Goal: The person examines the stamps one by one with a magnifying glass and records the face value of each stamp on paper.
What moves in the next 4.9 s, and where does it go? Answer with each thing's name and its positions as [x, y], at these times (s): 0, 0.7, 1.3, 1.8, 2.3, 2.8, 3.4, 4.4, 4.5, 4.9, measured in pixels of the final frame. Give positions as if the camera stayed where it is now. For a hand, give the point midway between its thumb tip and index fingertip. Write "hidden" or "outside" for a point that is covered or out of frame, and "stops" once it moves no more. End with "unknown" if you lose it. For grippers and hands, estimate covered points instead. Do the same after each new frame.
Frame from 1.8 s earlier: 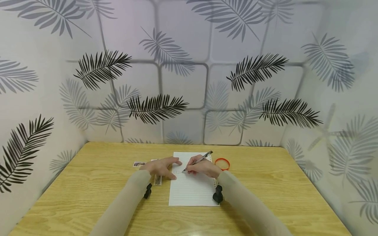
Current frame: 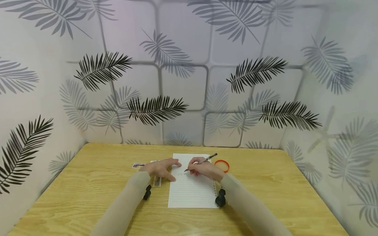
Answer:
black and clear pen: [201, 162] [201, 170] [207, 172] [214, 175] [219, 174] [228, 174] [238, 177] stops
right hand: [189, 164] [193, 161] [199, 157] [205, 158] [213, 157] [221, 157] [229, 160] [229, 163] stops

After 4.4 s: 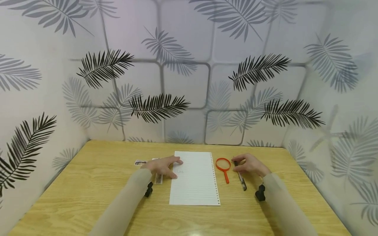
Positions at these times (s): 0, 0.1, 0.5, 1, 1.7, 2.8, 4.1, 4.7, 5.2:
red magnifying glass: [224, 170] [224, 170] [224, 170] [224, 170] [224, 170] [224, 169] [214, 166] [202, 170] [194, 173]
right hand: [230, 161] [230, 161] [230, 161] [231, 159] [223, 168] [222, 171] [217, 167] [206, 170] [198, 172]

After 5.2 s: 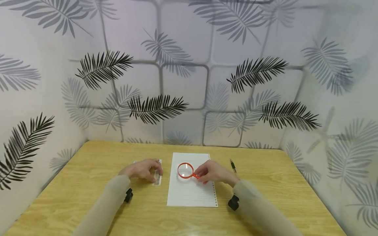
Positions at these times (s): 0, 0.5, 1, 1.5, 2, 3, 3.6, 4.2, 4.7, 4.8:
red magnifying glass: [192, 174] [181, 177] [178, 179] [173, 183] [169, 185] [168, 186] [167, 186] [169, 186] [172, 184] [174, 183]
right hand: [196, 174] [187, 176] [184, 178] [180, 180] [177, 182] [176, 182] [175, 183] [177, 183] [179, 182] [181, 181]

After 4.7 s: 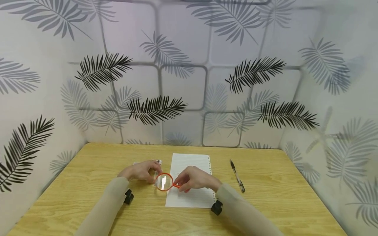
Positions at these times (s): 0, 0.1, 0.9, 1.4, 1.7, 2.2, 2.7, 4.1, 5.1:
red magnifying glass: [172, 184] [174, 183] [199, 172] [213, 169] [218, 169] [221, 168] stops
left hand: [161, 174] [162, 174] [163, 166] [170, 165] [175, 167] [178, 169] stops
right hand: [179, 183] [180, 182] [199, 174] [210, 170] [214, 170] [217, 169] [218, 169] [225, 164] [228, 167]

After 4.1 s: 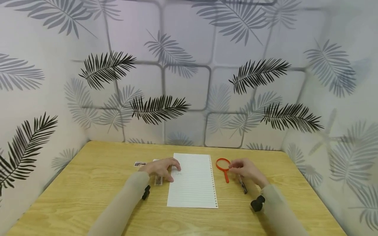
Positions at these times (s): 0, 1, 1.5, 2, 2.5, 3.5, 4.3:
black and clear pen: [240, 178] [239, 178] [240, 177] [240, 176] [238, 175] [223, 176] [221, 163]
right hand: [227, 164] [230, 168] [231, 169] [233, 166] [232, 163] [218, 162] [206, 162]

